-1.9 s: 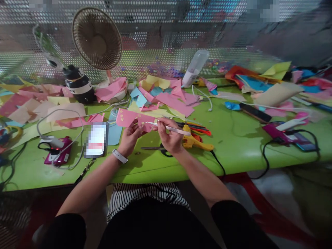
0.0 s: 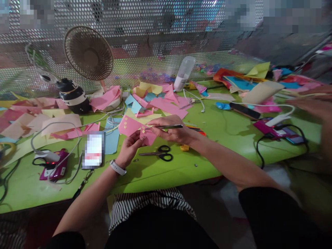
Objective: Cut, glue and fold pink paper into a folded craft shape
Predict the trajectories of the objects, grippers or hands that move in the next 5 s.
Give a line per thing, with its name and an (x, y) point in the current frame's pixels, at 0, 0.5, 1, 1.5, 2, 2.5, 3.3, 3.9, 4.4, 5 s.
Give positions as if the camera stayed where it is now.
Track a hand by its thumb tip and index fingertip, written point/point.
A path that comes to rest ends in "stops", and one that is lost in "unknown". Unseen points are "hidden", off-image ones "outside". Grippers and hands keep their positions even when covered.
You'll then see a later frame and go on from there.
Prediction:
pink paper strip with yellow dots: (137, 129) (137, 129) (137, 129) (138, 130) (137, 129) (136, 129) (137, 129) (138, 129) (136, 135) (125, 125)
metal tweezers: (166, 127) (165, 128) (164, 129) (180, 129) (182, 135) (169, 132) (169, 133) (166, 139) (163, 144) (167, 135)
left hand: (146, 138)/(147, 131) (147, 138)/(147, 132) (146, 138)/(146, 131) (146, 138)/(146, 132) (146, 138)/(145, 132) (146, 136)/(144, 128) (147, 137)/(145, 129) (146, 137)/(144, 130) (145, 136)/(142, 132) (134, 129)/(130, 126)
right hand: (152, 130)/(146, 128) (152, 130)/(146, 129) (151, 131)/(145, 129) (161, 129)/(158, 124) (168, 133)/(168, 129) (162, 129)/(161, 129) (161, 129)/(161, 129) (156, 133)/(154, 128) (152, 137)/(149, 136) (158, 131)/(153, 124)

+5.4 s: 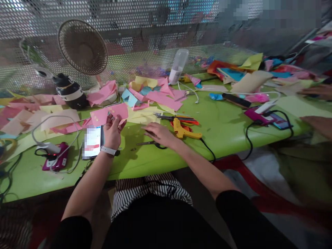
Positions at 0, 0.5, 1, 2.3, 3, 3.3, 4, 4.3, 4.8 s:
pink paper strip with yellow dots: (109, 114) (113, 114) (116, 116) (120, 115) (120, 115) (120, 115) (113, 114) (111, 114) (108, 113)
yellow hot glue gun: (183, 131) (180, 131) (180, 121) (143, 126) (144, 126) (145, 126) (180, 123) (183, 124) (185, 127)
left hand: (120, 116)/(115, 114) (125, 118)/(121, 114) (127, 121)/(124, 117) (131, 122)/(132, 119) (130, 122)/(132, 119) (130, 122)/(132, 119) (124, 118)/(124, 118) (122, 117)/(121, 116) (120, 117)/(118, 116)
right hand: (144, 133)/(139, 129) (187, 137)/(177, 122) (176, 129)/(173, 127) (138, 131)/(149, 134) (139, 131)/(150, 134) (139, 132)/(150, 134) (175, 127)/(181, 124) (185, 125)/(183, 118) (151, 132)/(148, 135)

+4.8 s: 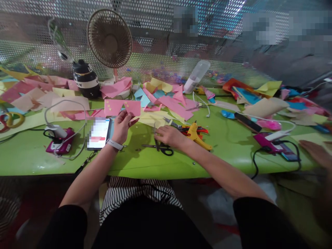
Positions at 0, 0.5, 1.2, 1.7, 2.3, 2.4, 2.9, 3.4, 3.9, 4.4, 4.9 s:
metal tweezers: (156, 139) (154, 120) (159, 129) (161, 123) (153, 122) (153, 122) (157, 125) (153, 124) (153, 127) stops
right hand: (158, 135)/(155, 137) (150, 127)/(154, 124) (151, 134)/(152, 136) (153, 125)/(156, 128) (143, 124)/(144, 123) (144, 124)/(144, 123) (145, 124)/(145, 122) (143, 124)/(144, 125) (142, 128)/(143, 128) (141, 131)/(140, 131) (142, 128)/(141, 123)

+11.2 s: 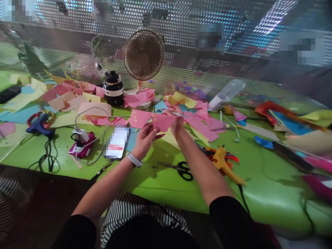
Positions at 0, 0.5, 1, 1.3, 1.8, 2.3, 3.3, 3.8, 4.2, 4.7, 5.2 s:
pink paper strip with yellow dots: (152, 120) (155, 122) (157, 123) (158, 124) (162, 125) stops
metal tweezers: (172, 113) (203, 135) (194, 139) (192, 143) (200, 135) (205, 136) (205, 136) (205, 138) (205, 138) (203, 138) (212, 135)
left hand: (160, 128)/(158, 125) (164, 130)/(161, 127) (167, 132)/(166, 127) (168, 133)/(167, 127) (170, 136)/(170, 131) (172, 137)/(171, 133) (172, 138)/(172, 133) (173, 137)/(171, 134) (172, 136)/(170, 133) (170, 135)/(169, 134) (169, 134)/(166, 133)
right hand: (164, 104)/(164, 104) (188, 126)/(192, 122) (181, 130)/(184, 129) (179, 132)/(183, 130) (186, 132)/(186, 125) (185, 132)/(185, 124) (185, 132)/(184, 125) (185, 133)/(184, 124) (185, 133)/(185, 124) (184, 133)/(184, 124) (197, 125)/(197, 123)

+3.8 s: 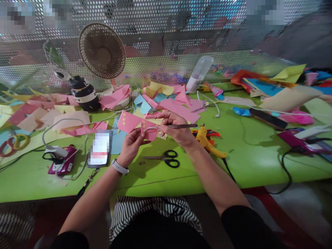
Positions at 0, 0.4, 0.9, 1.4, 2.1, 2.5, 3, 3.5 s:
pink paper strip with yellow dots: (137, 124) (137, 124) (137, 124) (136, 125) (135, 128) (138, 126) (145, 122) (139, 118)
metal tweezers: (176, 127) (176, 127) (175, 127) (183, 122) (165, 133) (167, 131) (181, 118) (175, 118)
left hand: (147, 133)/(147, 130) (146, 133)/(147, 129) (145, 132)/(146, 131) (143, 131)/(142, 130) (144, 133)/(144, 133) (147, 137)/(144, 126) (129, 122)/(129, 123) (123, 121)/(124, 121)
right hand: (157, 127)/(156, 118) (157, 126)/(156, 118) (156, 127)/(156, 117) (167, 116)/(168, 113) (149, 130)/(150, 127) (151, 127)/(152, 124) (168, 111)/(169, 110) (167, 112)/(162, 119)

